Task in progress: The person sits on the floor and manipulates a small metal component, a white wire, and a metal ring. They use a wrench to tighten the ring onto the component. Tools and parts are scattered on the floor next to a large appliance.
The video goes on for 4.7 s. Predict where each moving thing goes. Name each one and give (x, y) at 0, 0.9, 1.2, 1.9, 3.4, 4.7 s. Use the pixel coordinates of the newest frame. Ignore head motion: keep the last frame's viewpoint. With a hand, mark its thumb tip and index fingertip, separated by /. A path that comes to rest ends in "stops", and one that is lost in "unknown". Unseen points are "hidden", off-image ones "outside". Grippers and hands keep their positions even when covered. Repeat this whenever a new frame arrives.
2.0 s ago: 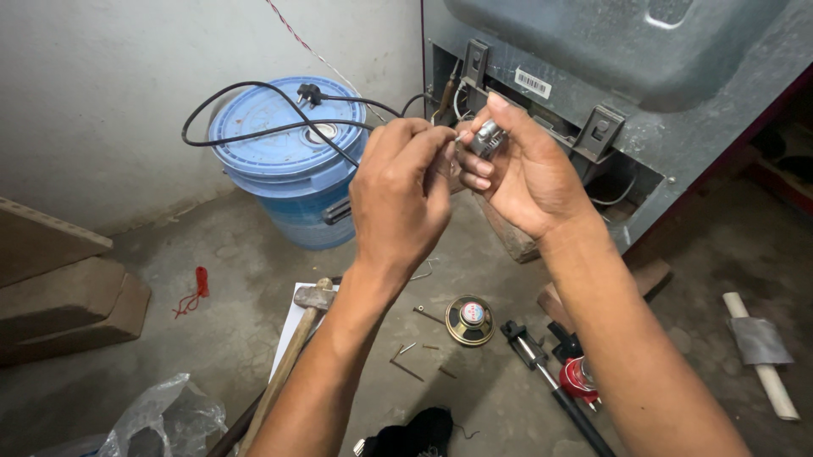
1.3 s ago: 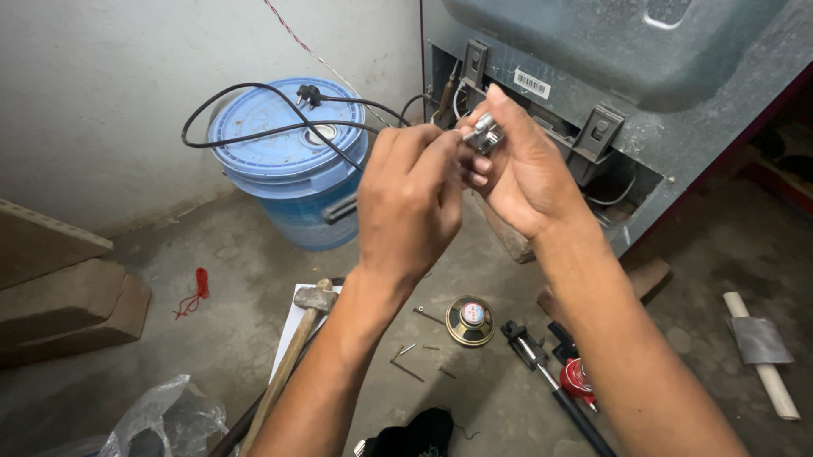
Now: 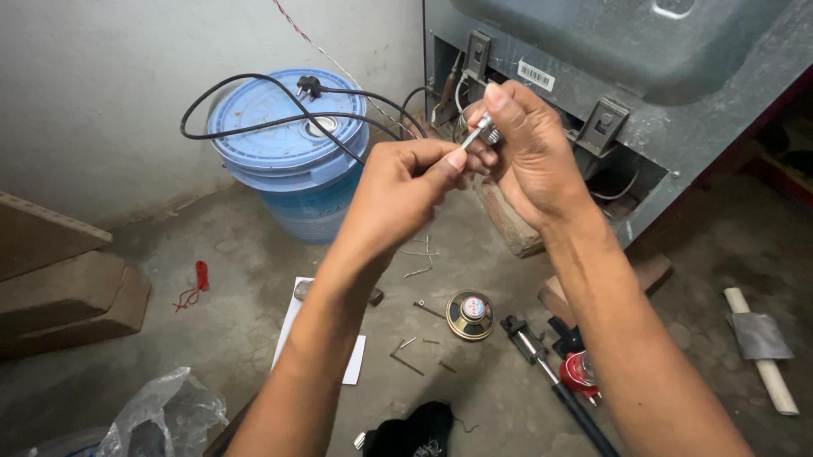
black-handled screwdriver: (457, 152) (458, 142) (458, 144) (454, 150) (464, 135) (450, 204)
left hand: (465, 151)/(484, 161) (446, 153)/(447, 131) (449, 160)/(444, 152) (450, 159)/(452, 157) (451, 158)/(450, 127) (468, 137)/(478, 144)
right hand: (499, 91)/(482, 121) (497, 96)/(476, 127) (496, 102)/(472, 135) (499, 98)/(475, 130) (500, 93)/(479, 121) (506, 103)/(475, 131)

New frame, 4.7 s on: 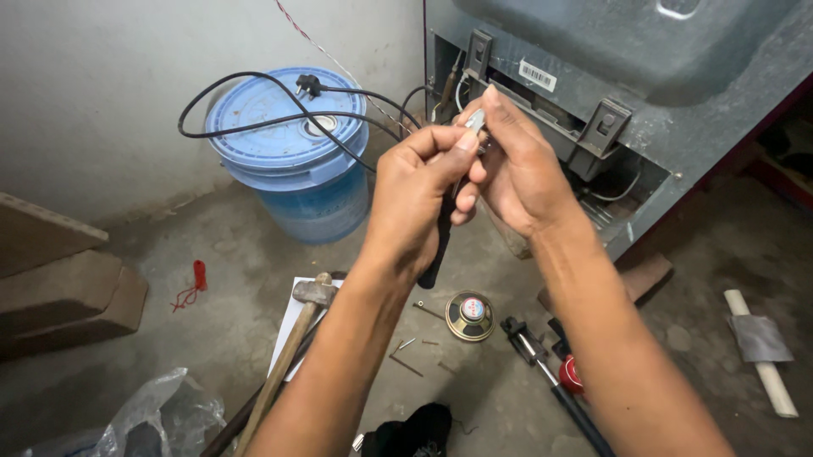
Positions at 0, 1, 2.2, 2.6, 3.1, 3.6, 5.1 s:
small metal ring clamp: (480, 129) (511, 122) (529, 110) (531, 108) (521, 121) (518, 132) (524, 133)
black-handled screwdriver: (448, 206) (462, 137) (458, 138) (465, 141) (474, 146) (462, 161) (476, 165)
left hand: (467, 139)/(477, 146) (437, 168)/(454, 130) (452, 173)/(472, 122) (453, 175)/(477, 125) (455, 179)/(473, 144) (462, 168)/(469, 158) (465, 195)/(478, 153)
right hand: (504, 105)/(473, 133) (530, 80)/(505, 108) (551, 65)/(525, 97) (555, 64)/(526, 95) (538, 82)/(512, 110) (534, 88)/(506, 120) (531, 95)/(525, 121)

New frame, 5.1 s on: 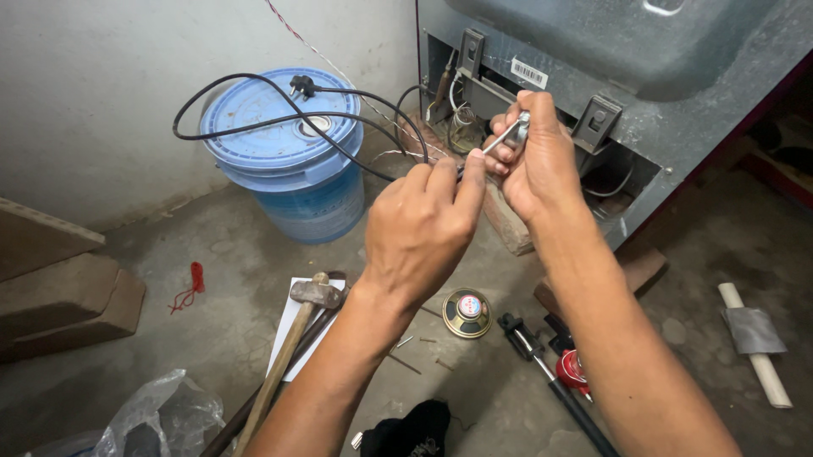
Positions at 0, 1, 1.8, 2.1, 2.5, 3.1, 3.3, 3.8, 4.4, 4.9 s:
small metal ring clamp: (518, 131) (523, 134) (515, 139) (514, 139) (518, 131) (529, 123) (537, 125) (541, 122) (535, 124) (536, 115)
black-handled screwdriver: (470, 164) (470, 163) (467, 174) (466, 178) (468, 183) (474, 177) (478, 172) (494, 197) (481, 165) (480, 172)
left hand: (459, 193)/(472, 151) (461, 191)/(476, 154) (469, 182)/(471, 167) (467, 185)/(468, 175) (469, 185)/(477, 180) (478, 176)/(481, 161) (476, 185)/(478, 164) (487, 196)/(516, 198) (464, 198)/(477, 156) (482, 178)/(498, 157)
right hand: (525, 93)/(519, 119) (527, 87)/(526, 117) (522, 101)/(521, 132) (521, 102)/(518, 131) (537, 96)/(524, 134) (549, 82)/(537, 123) (554, 87)/(538, 108) (557, 78)/(538, 112) (548, 78)/(534, 112) (553, 73)/(536, 105)

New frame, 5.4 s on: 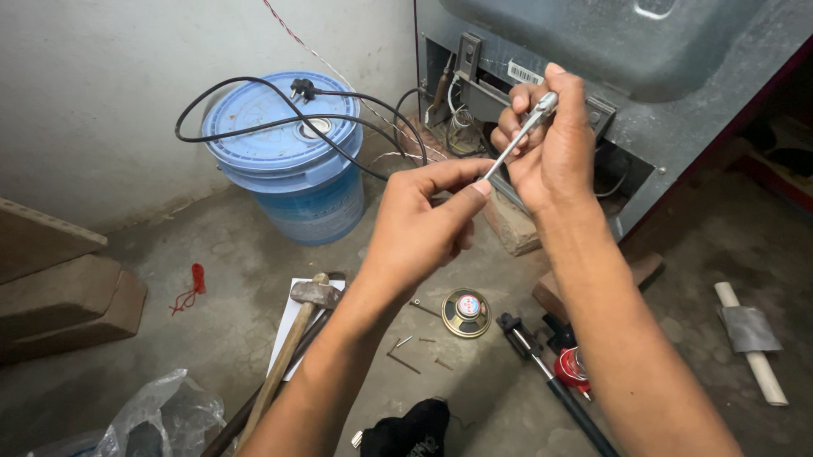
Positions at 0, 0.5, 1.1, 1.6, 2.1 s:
left hand: (487, 188)/(500, 170) (482, 186)/(501, 172) (480, 178)/(503, 166) (478, 181)/(500, 176) (480, 190)/(485, 161)
right hand: (554, 66)/(537, 106) (561, 60)/(537, 100) (582, 51)/(557, 110) (556, 71)/(548, 93) (549, 76)/(544, 100)

